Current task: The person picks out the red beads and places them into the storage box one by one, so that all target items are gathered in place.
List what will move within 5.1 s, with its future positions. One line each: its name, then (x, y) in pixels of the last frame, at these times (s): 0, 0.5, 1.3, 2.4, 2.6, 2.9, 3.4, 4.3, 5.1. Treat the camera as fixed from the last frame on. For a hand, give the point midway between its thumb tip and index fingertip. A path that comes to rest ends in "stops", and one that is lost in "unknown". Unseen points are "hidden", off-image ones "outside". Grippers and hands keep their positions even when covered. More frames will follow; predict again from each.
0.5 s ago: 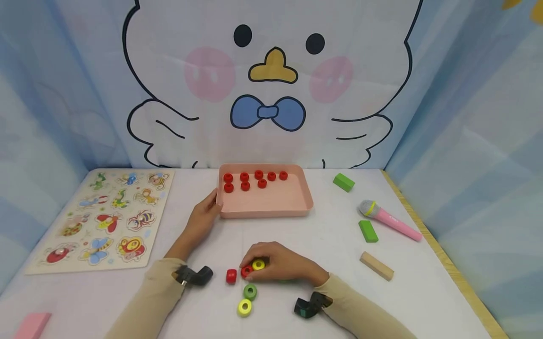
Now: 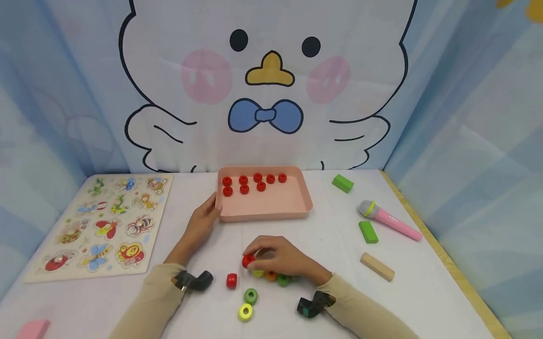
red bead: (249, 261) (275, 187) stops
red bead: (232, 281) (232, 281) (232, 281) (240, 258) (249, 245) (250, 246) (250, 248) (285, 186) (283, 187)
right hand: (250, 257) (274, 186) (271, 183) (240, 260) (248, 247) (250, 246) (249, 248) (283, 186) (288, 186)

